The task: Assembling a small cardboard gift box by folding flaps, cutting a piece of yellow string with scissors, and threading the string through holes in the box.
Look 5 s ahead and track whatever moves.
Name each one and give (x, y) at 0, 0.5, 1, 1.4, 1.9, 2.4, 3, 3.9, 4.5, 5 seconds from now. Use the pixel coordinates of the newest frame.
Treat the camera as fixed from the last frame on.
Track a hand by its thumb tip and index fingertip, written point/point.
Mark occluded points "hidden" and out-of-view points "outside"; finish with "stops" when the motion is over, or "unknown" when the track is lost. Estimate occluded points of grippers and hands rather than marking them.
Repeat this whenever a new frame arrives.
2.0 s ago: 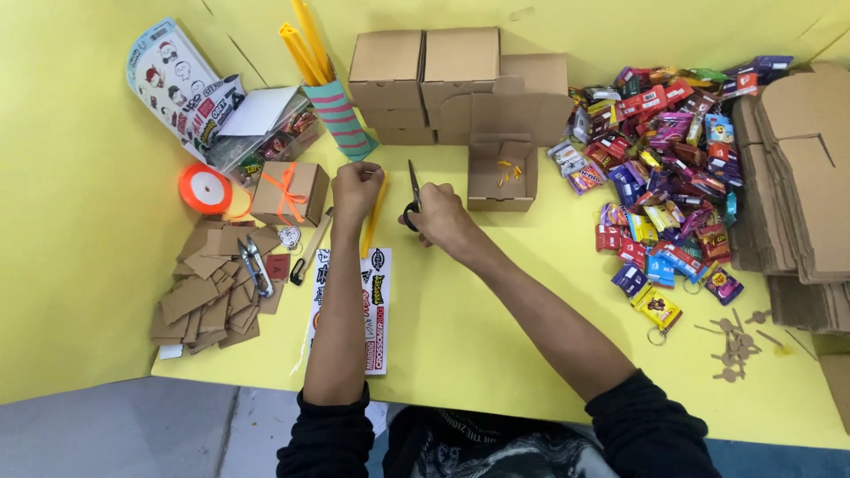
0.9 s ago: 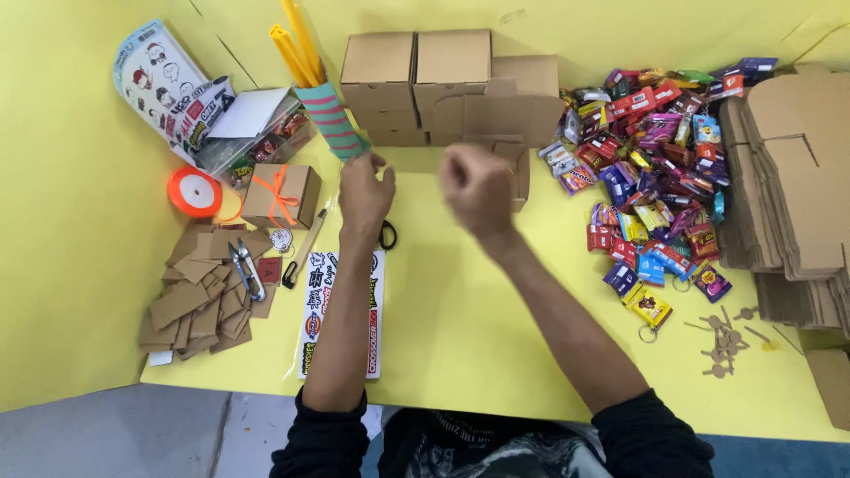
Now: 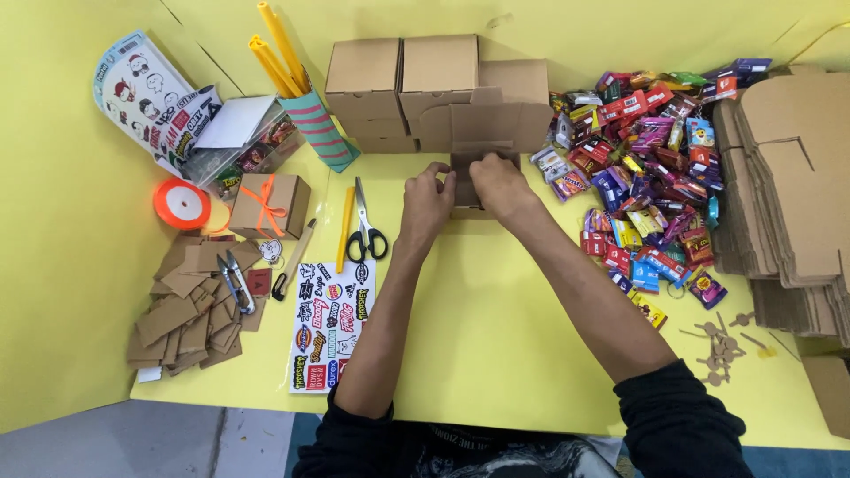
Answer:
bunch of small yellow paper snippets: hidden hidden (472, 233) (467, 252) stops
thin yellow paper strip: hidden hidden hidden hidden hidden (480, 158) (483, 166) (474, 176) stops
left hand: (452, 179)/(452, 174) (449, 177)/(451, 173) (452, 176)/(452, 176) (451, 176)/(451, 176) (450, 178)/(448, 179) (440, 159)/(441, 154) (483, 170)/(484, 165) (474, 178)/(474, 175) (463, 173)/(465, 169) (464, 174)/(468, 170)
right hand: (487, 187)/(482, 181) (479, 182)/(477, 183) (474, 221)/(474, 220) (482, 187)/(484, 180) (480, 192)/(479, 184) (482, 148)/(475, 141) (492, 155)/(486, 159) (483, 165)/(476, 166) (478, 163)/(471, 163) (476, 170)/(471, 172)

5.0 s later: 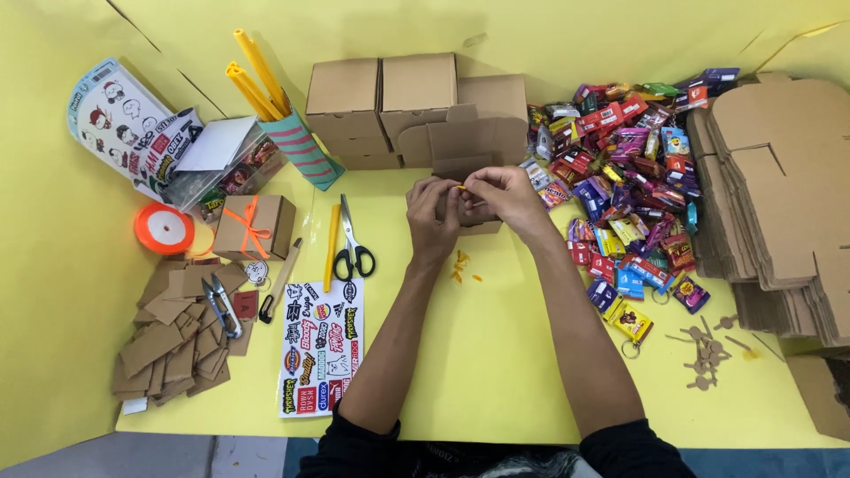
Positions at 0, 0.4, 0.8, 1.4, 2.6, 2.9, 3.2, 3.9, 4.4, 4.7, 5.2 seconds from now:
thin yellow paper strip: (461, 189) (459, 186) (464, 185) (471, 173) (460, 175) (460, 173) (457, 170) (461, 174) (462, 169) (474, 178) (460, 181)
left hand: (455, 188)/(459, 184) (454, 186)/(459, 184) (464, 187)/(462, 185) (472, 189)/(472, 184) (444, 172)/(456, 172) (463, 182)/(465, 173) (455, 176)/(445, 155) (449, 181)/(446, 158) (450, 172)/(463, 182) stops
right hand: (467, 183)/(462, 186) (464, 181)/(458, 185) (465, 174)/(457, 182) (480, 154)/(475, 165) (462, 172)/(458, 167) (466, 167)/(461, 162) (461, 170)/(460, 164) (466, 167)/(464, 162) (474, 159)/(473, 156) (487, 173)/(480, 165) (469, 179)/(461, 180)

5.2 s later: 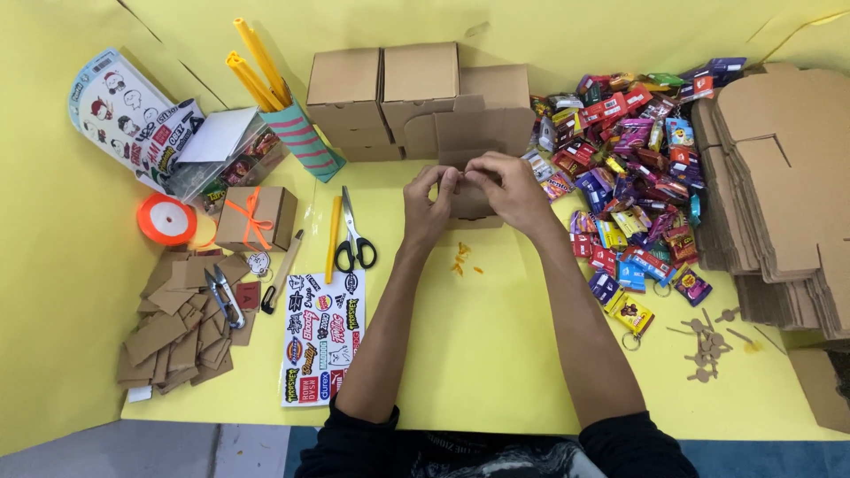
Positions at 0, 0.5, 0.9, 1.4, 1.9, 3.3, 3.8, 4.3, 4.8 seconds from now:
left hand: (454, 170)/(465, 181) (444, 168)/(453, 186) (458, 172)/(465, 183) (449, 173)/(455, 179) (453, 176)/(453, 182) (455, 172)/(460, 173) (453, 173)/(456, 174) (458, 174)/(462, 174) (448, 170)/(449, 160)
right hand: (470, 172)/(461, 173) (491, 152)/(488, 156) (457, 182)/(454, 163) (482, 155)/(479, 154) (457, 181)/(452, 182) (457, 177)/(452, 160) (494, 151)/(487, 146) (455, 178)/(450, 179) (476, 160)/(468, 162)

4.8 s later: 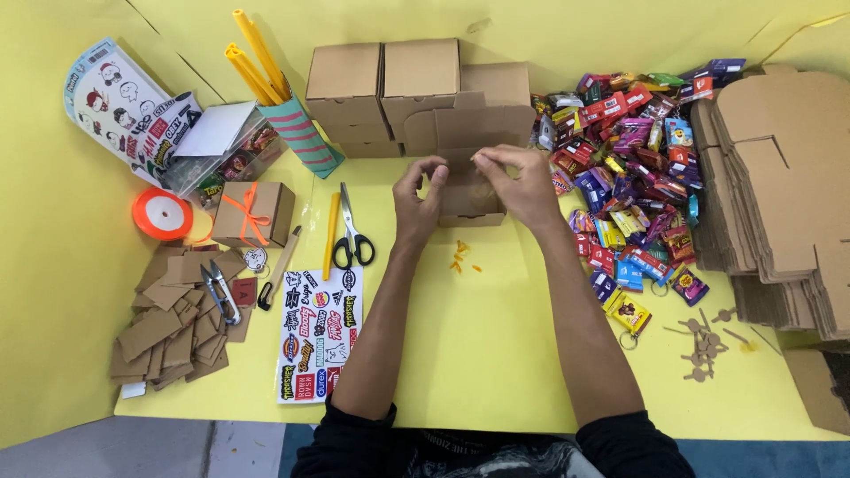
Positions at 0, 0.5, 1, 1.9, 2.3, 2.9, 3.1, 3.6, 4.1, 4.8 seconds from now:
thin yellow paper strip: (465, 162) (462, 160) (456, 175) (459, 167) (450, 171) (455, 170) (458, 165) (452, 171) (452, 174) (438, 168)
left hand: (447, 166)/(448, 157) (440, 166)/(450, 172) (453, 170)/(461, 178) (446, 170)/(454, 181) (448, 170)/(455, 182) (448, 170)/(451, 152) (447, 170)/(451, 174) (450, 168)/(455, 174) (455, 174)/(460, 177) (351, 166)/(368, 167)
right hand: (475, 157)/(467, 159) (480, 154)/(472, 154) (457, 170)/(453, 175) (471, 157)/(465, 156) (451, 171)/(448, 174) (461, 164)/(458, 166) (469, 158)/(465, 161) (453, 173)/(449, 173) (456, 176)/(452, 162) (468, 168)/(465, 168)

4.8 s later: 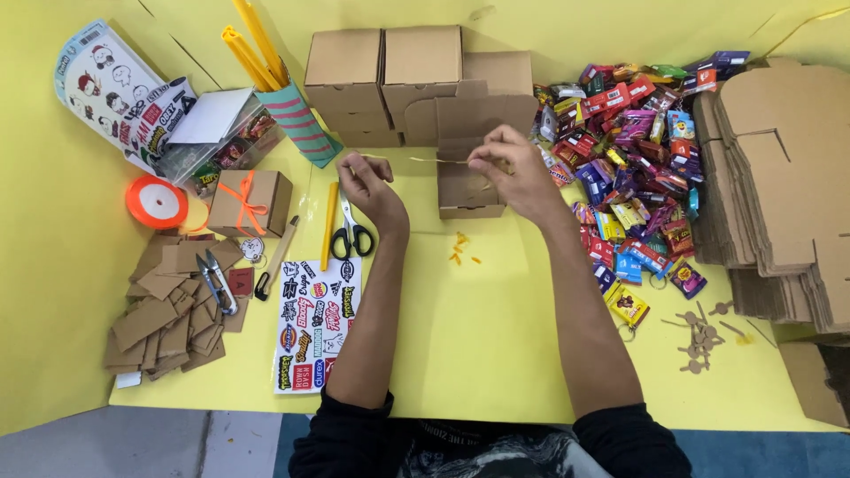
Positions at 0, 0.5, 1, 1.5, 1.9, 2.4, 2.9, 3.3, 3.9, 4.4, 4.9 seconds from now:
thin yellow paper strip: (441, 161) (447, 163) (454, 165) (468, 156) (453, 166) (470, 156) (460, 176) (451, 164) (460, 162) (466, 153) (461, 164)
left hand: (353, 157)/(369, 159) (393, 154)/(409, 161) (449, 162)/(454, 167) (450, 161)/(450, 165) (454, 164)/(454, 167) (460, 167)/(456, 168) (450, 164)/(451, 165) (441, 160)/(445, 161) (456, 166)/(459, 164) (453, 165)/(457, 150) (463, 172)/(460, 158)
right hand: (472, 161)/(468, 161) (478, 160)/(460, 155) (456, 167)/(449, 166) (488, 148)/(484, 147) (455, 169)/(448, 160) (485, 140)/(482, 148) (485, 149)/(474, 128) (458, 160)/(450, 164) (465, 154)/(462, 158) (482, 143)/(477, 148) (467, 157)/(464, 159)

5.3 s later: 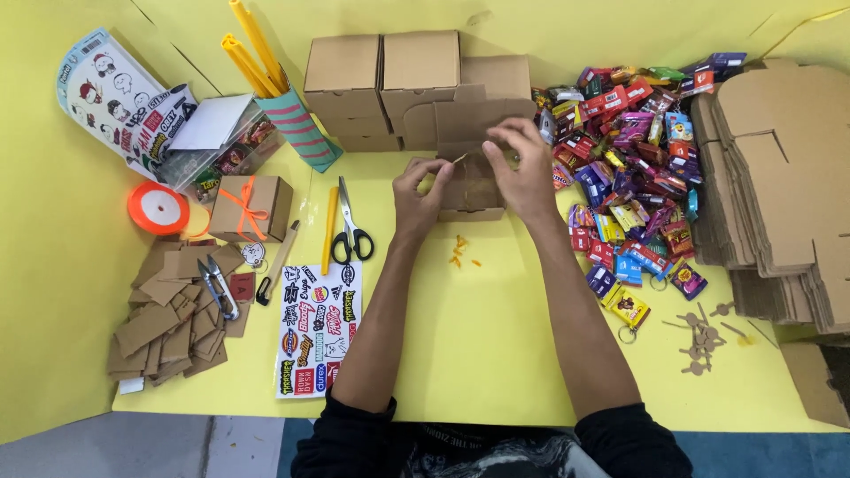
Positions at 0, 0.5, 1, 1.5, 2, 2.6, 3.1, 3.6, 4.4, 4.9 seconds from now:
thin yellow paper strip: (460, 158) (465, 165) (453, 169) (441, 160) (453, 168) (465, 162) (458, 156) (463, 142) (460, 185) (465, 171)
left hand: (451, 167)/(453, 164) (454, 170)/(455, 170) (452, 169)/(454, 170) (436, 161)/(440, 162) (456, 171)/(458, 170) (427, 160)/(434, 156) (436, 160)/(443, 164) (416, 153)/(423, 157) (438, 160)/(442, 162) (458, 175)/(458, 167)
right hand: (486, 142)/(485, 137) (474, 150)/(470, 153) (455, 170)/(454, 159) (485, 145)/(479, 147) (456, 165)/(451, 162) (473, 147)/(472, 156) (480, 139)/(478, 149) (514, 120)/(506, 132) (474, 165)/(470, 165) (478, 172)/(471, 172)

